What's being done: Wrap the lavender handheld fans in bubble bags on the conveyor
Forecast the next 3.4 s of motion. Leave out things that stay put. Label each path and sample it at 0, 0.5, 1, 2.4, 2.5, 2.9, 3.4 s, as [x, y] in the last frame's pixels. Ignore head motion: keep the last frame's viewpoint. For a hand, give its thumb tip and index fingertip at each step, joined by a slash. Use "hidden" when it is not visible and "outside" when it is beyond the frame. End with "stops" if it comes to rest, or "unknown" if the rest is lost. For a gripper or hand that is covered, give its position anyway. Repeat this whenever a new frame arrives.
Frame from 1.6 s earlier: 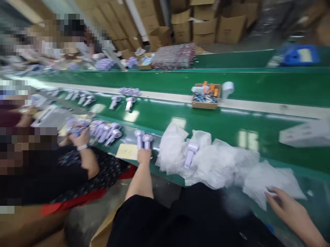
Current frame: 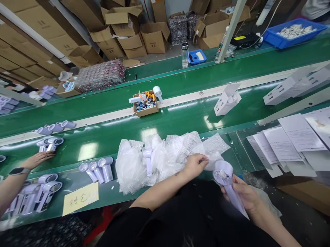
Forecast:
lavender handheld fan: [229, 185] [214, 190] [219, 192] [262, 170] [251, 167] [213, 186] [207, 194]
white product box: outside outside outside outside outside [218, 158] [212, 162]
clear bubble bag: [212, 161] [209, 163] [219, 153] [219, 163] [212, 159] [199, 155] [204, 159]
left hand: [207, 163]/[207, 163] [207, 164]/[208, 166] [200, 167]/[202, 167] [218, 152]/[214, 156] [209, 150]/[204, 153] [188, 153]/[185, 152] [197, 169]/[196, 167]
right hand: [229, 183]/[221, 176] [211, 185]/[211, 170] [216, 180]/[220, 178] unknown

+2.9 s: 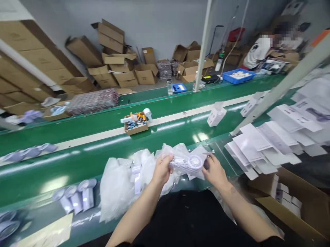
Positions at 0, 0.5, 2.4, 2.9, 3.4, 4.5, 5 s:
lavender handheld fan: [87, 192] [87, 192] [78, 196] [186, 165] [208, 181] [198, 172] [202, 172]
white product box: [202, 165] [197, 171] hidden [212, 116] stops
clear bubble bag: hidden hidden [180, 158] [180, 158] [186, 156] [198, 170] [203, 171]
left hand: [173, 155]/[171, 157] [181, 170]/[181, 169] [87, 195]/[86, 203] [175, 172]/[177, 178] [187, 167]/[189, 168] [195, 163]/[194, 167] [200, 171]/[204, 165]
right hand: [202, 166]/[204, 158] [191, 178]/[194, 164] unknown

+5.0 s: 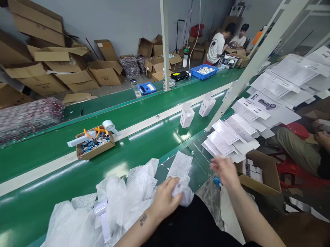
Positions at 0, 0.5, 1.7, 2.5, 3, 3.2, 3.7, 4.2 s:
lavender handheld fan: [181, 191] [161, 178] [176, 175] hidden hidden hidden hidden hidden
lavender handheld fan: outside outside outside outside outside [126, 195] [205, 184] [192, 195]
white product box: [227, 133] hidden [182, 165] [184, 131] [185, 117] stops
clear bubble bag: [182, 191] [160, 177] [174, 175] hidden hidden hidden hidden hidden
clear bubble bag: [180, 167] [180, 167] [180, 167] [180, 167] [180, 167] [180, 167] [174, 167] [172, 174]
left hand: [179, 191]/[183, 181] [149, 172]/[147, 171] [183, 191]/[178, 175] outside outside [99, 234]/[113, 229] [172, 186]/[173, 186] [170, 184]/[172, 186]

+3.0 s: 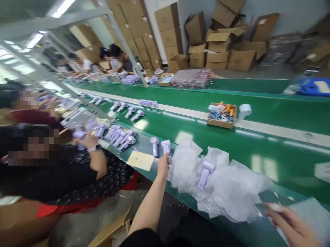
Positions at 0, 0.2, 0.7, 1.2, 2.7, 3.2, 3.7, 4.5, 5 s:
lavender handheld fan: [167, 151] [233, 173] outside outside outside outside outside hidden hidden
lavender handheld fan: [155, 145] [155, 145] [155, 145] [155, 145] [155, 145] [155, 145] [155, 145] [155, 145] [165, 147]
clear bubble bag: [311, 220] [311, 220] [293, 213] [304, 226] outside outside outside hidden hidden
left hand: [170, 154]/[172, 159] [223, 187]/[224, 193] [283, 230]/[282, 232] [309, 240]/outside outside outside outside outside [174, 157]/[174, 156]

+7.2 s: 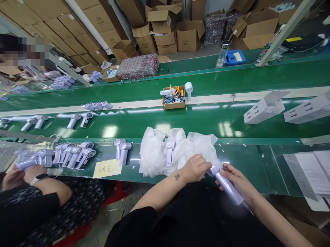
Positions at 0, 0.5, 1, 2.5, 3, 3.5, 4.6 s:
lavender handheld fan: [225, 182] [227, 180] [245, 184] hidden [222, 162] [245, 156] hidden
white product box: hidden hidden hidden hidden hidden [302, 174] [236, 147]
clear bubble bag: [207, 156] [217, 156] [239, 178] hidden [227, 156] [237, 154] hidden
left hand: [208, 169]/[211, 167] [215, 174]/[215, 173] [231, 185]/[236, 183] unknown
right hand: [218, 171]/[217, 166] [224, 169]/[227, 167] [254, 184]/[254, 180] unknown

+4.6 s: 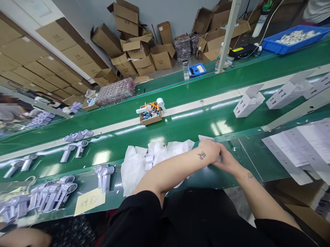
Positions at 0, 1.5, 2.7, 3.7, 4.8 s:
lavender handheld fan: [107, 176] [106, 178] [220, 172] [203, 188] [220, 166]
white product box: [211, 148] [225, 111] stops
clear bubble bag: hidden [182, 159] [185, 151] [192, 162] [222, 168]
left hand: [221, 155]/[222, 153] [111, 186]/[104, 188] [188, 153]/[187, 149] [187, 180]/[191, 176] [227, 175]/[225, 164]

